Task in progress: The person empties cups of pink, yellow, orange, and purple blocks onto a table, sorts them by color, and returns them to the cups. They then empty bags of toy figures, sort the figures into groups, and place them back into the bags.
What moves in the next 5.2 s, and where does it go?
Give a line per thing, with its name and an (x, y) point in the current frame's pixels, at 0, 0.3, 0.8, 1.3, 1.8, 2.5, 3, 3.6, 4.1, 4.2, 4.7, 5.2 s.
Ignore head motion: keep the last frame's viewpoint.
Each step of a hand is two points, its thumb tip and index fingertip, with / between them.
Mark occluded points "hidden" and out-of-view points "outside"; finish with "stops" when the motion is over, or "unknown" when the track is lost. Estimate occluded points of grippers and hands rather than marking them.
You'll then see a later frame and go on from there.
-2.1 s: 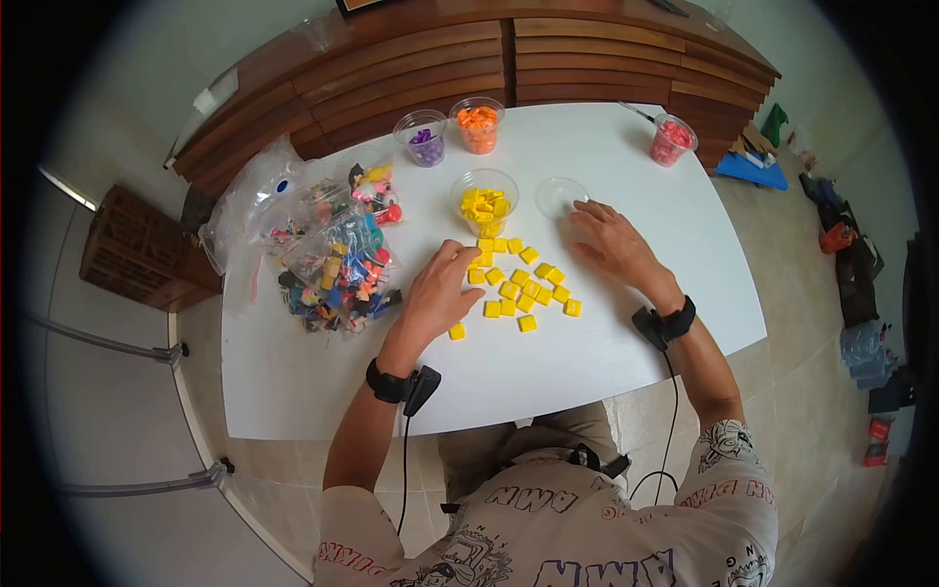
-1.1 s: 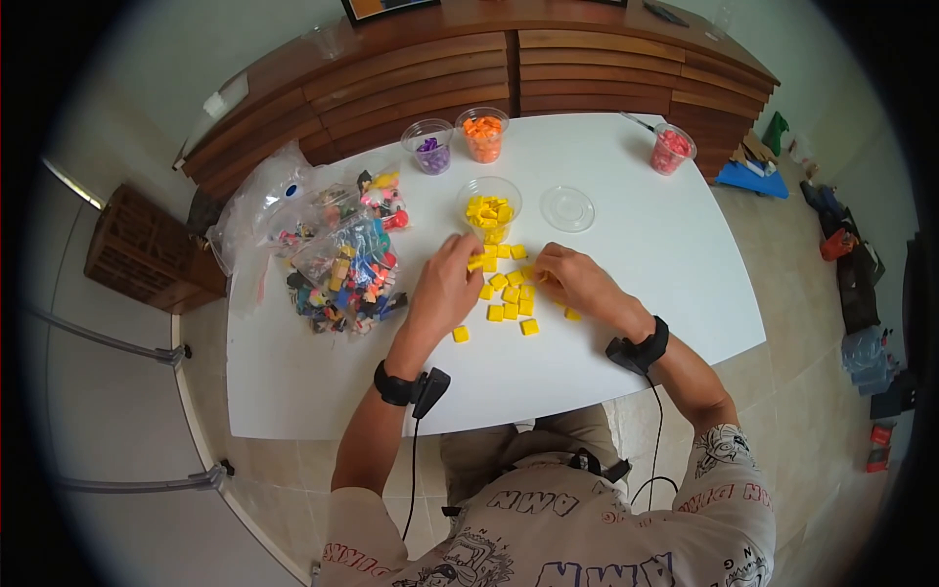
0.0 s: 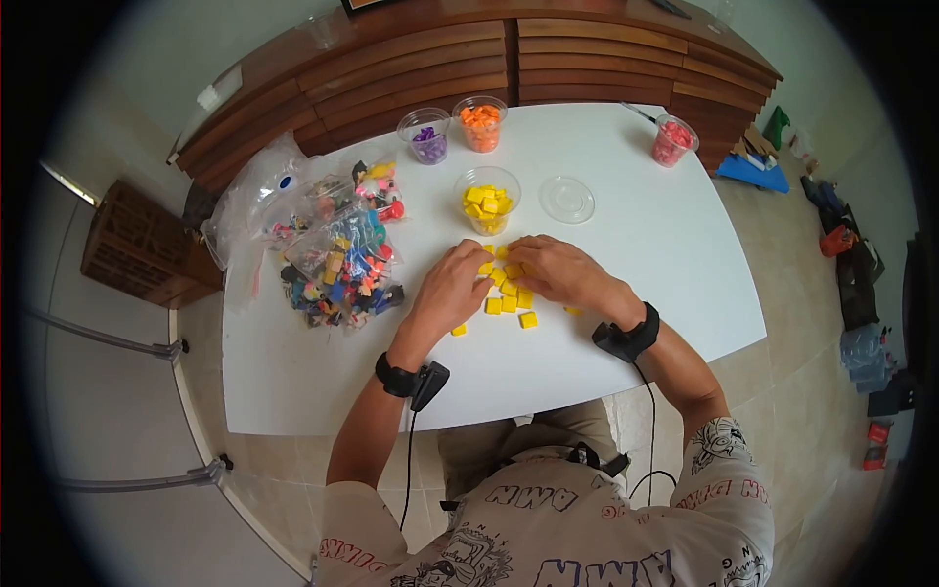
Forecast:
left hand: (488, 284)/(489, 253) (492, 299)/(492, 269) (483, 241)/(459, 203) (484, 230)/(457, 200) (486, 288)/(483, 257) (476, 267)/(468, 255) (478, 312)/(478, 268) (474, 276)/(475, 262) (472, 240)/(475, 226) (475, 206)/(476, 191) (469, 286)/(466, 262) (491, 279)/(485, 257)
right hand: (521, 284)/(511, 261) (541, 290)/(537, 259) (506, 230)/(511, 192) (504, 228)/(508, 190) (523, 281)/(517, 257) (513, 187)/(503, 161) (537, 298)/(526, 261) (523, 313)/(519, 296) (530, 257)/(514, 242) (515, 211)/(501, 195) (517, 268)/(506, 247) (509, 265)/(503, 250)

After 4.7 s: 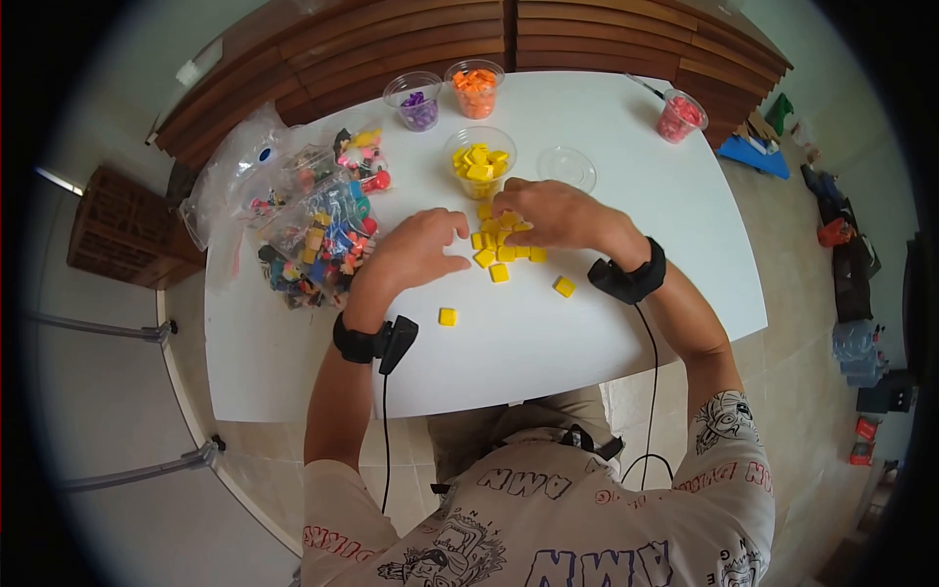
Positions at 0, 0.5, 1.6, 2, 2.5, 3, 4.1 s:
left hand: (460, 263)/(457, 237) (484, 256)/(478, 232) (477, 195)/(445, 128) (483, 189)/(443, 129) (454, 311)/(453, 263) (476, 263)/(471, 241) (451, 177)/(450, 151)
right hand: (513, 245)/(501, 221) (504, 241)/(498, 224) (489, 185)/(476, 158) (493, 193)/(479, 165) (539, 284)/(527, 251) (522, 246)/(513, 235) (517, 150)/(499, 132)

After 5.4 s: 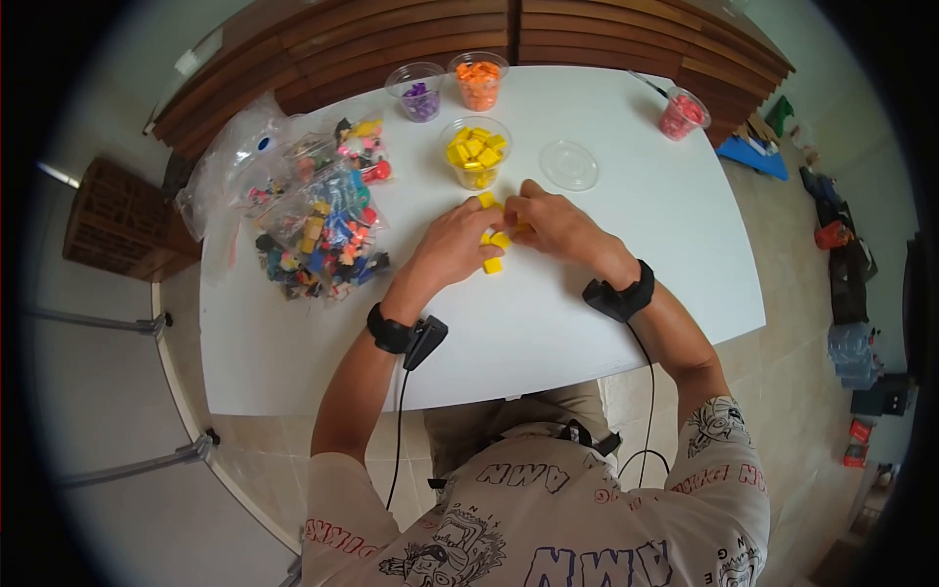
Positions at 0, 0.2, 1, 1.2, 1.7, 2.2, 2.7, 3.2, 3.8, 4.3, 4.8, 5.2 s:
bunch of yellow square blocks: (496, 236) (497, 239) (478, 145) stops
left hand: (498, 246)/(496, 228) (495, 246)/(491, 230) (452, 149)/(451, 132) (451, 156)/(452, 135) (470, 247)/(462, 220) (459, 258)/(451, 238) (453, 151)/(449, 131) (466, 162)/(456, 151) (478, 144)/(468, 126) (449, 136)/(450, 121) (460, 148)/(459, 130) (448, 148)/(445, 136)
right hand: (519, 235)/(512, 220) (523, 223)/(515, 211) (501, 134)/(489, 118) (504, 147)/(488, 125) (510, 195)/(500, 180) (510, 211)/(512, 206) (509, 135)/(505, 124) (499, 143)/(488, 132) (495, 267)/(486, 245) (488, 137)/(481, 114) (486, 136)/(479, 114) (496, 127)/(490, 113)

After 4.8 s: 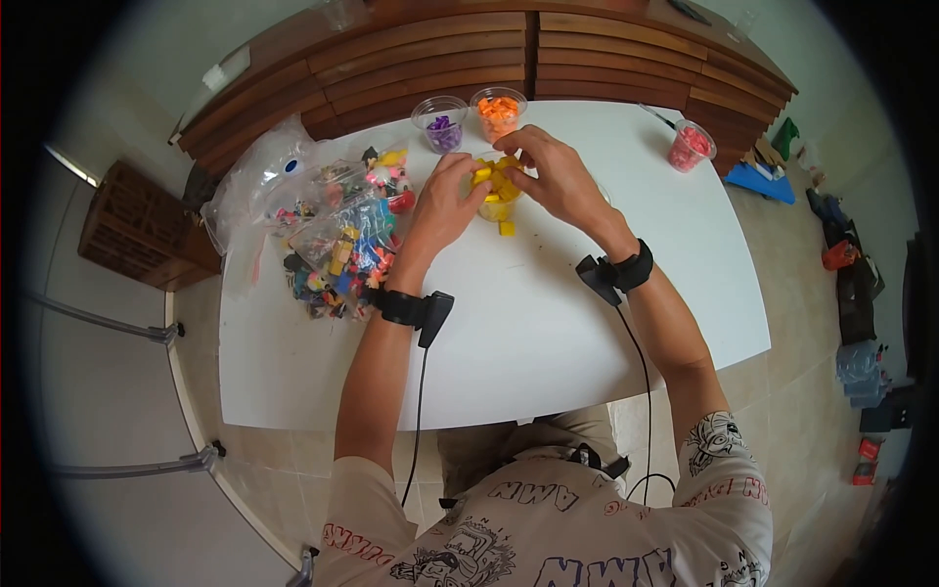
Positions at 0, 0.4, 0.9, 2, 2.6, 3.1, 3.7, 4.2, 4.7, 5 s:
clear round plastic lid: (584, 198) (584, 198) (584, 198) (584, 198) (584, 198) (584, 179) (583, 153) (499, 173) stops
left hand: (483, 183)/(482, 165) (471, 182)/(468, 170) (474, 180)/(462, 158) (470, 174)/(464, 155) (493, 215)/(497, 175) (492, 216)/(487, 165) (495, 210)/(463, 161) (488, 218)/(456, 157) (497, 217)/(478, 156) (488, 214)/(478, 159)
right hand: (508, 172)/(502, 151) (516, 163)/(511, 150) (512, 215)/(518, 207) (521, 176)/(519, 156) (536, 207)/(521, 170) (578, 184)/(576, 155) (575, 153)/(569, 128) (517, 195)/(513, 180) (492, 195)/(501, 155) (487, 215)/(494, 162)

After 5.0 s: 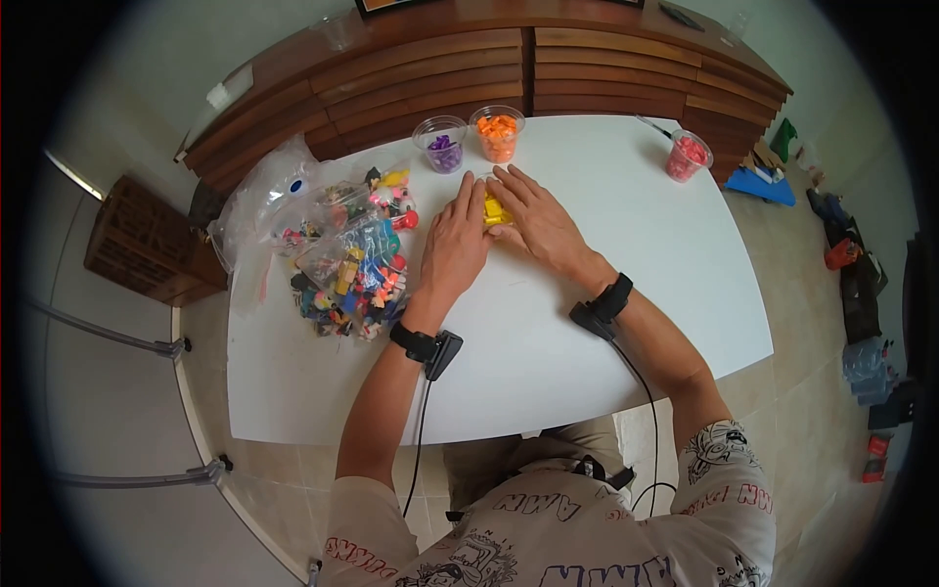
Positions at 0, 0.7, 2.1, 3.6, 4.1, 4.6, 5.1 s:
clear plastic cup for yellow blocks: (494, 210) (499, 205) (631, 153) (651, 154) stops
clear round plastic lid: (494, 198) (500, 196) (633, 144) (656, 143) stops
clear plastic cup for orange blocks: (497, 134) (497, 134) (497, 134) (529, 228) (537, 277) (512, 181) (496, 189)
bunch of yellow square blocks: (494, 210) (496, 205) (631, 153) (651, 156) stops
bunch of orange square blocks: (497, 136) (497, 136) (497, 136) (530, 227) (510, 298) (522, 287) (518, 287)
left hand: (489, 233)/(478, 179) (491, 228)/(482, 183) (506, 267)/(485, 207) (461, 223)/(464, 211) (487, 262)/(488, 245) (515, 321)/(494, 251) (493, 284)/(495, 273)
right hand: (487, 234)/(493, 182) (502, 256)/(500, 199) (611, 170)/(625, 148) (537, 242)/(529, 194) (571, 273)/(533, 238) (515, 206)/(526, 165) (538, 281)/(535, 243)

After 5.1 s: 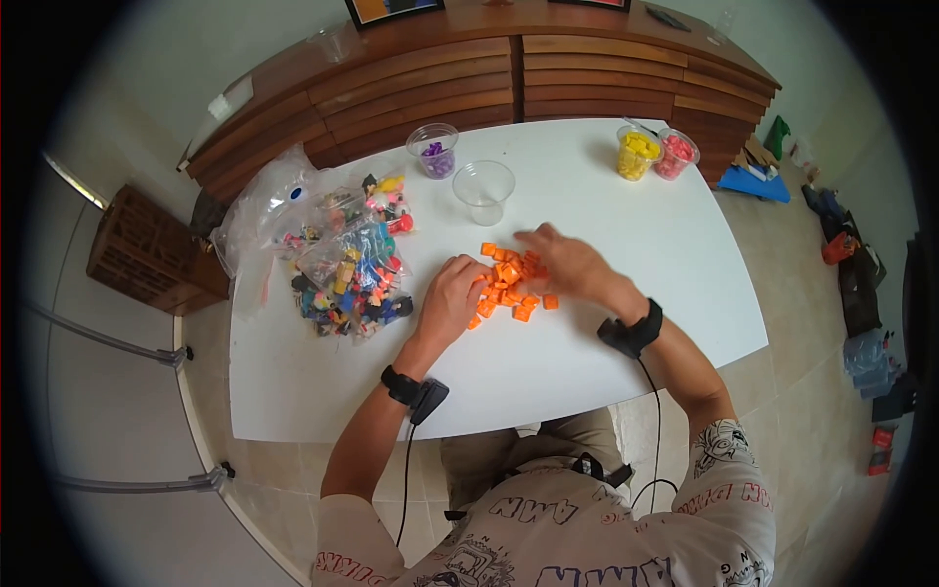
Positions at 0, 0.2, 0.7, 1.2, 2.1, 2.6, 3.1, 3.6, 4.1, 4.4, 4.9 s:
bunch of orange square blocks: (508, 283) (497, 286) (492, 290) (499, 288) (491, 294) (490, 295) (504, 289) (509, 287) (514, 290) (512, 289) (504, 293)
left hand: (484, 282)/(485, 271) (481, 245)/(483, 236) (456, 224)/(453, 213) (485, 298)/(471, 261) (483, 254)/(480, 245) (479, 194)/(475, 188) (501, 306)/(500, 274) (495, 292)/(497, 277) (489, 285)/(494, 275) (490, 286)/(492, 279) (491, 238)/(491, 228)
right hand: (528, 278)/(524, 241) (523, 295)/(512, 262) (523, 244)/(525, 228) (501, 203)/(493, 189) (515, 307)/(502, 273) (528, 306)/(520, 287) (540, 281)/(535, 263) (538, 295)/(534, 282) (538, 262)/(534, 251) (511, 200)/(506, 179) (506, 214)/(500, 200)

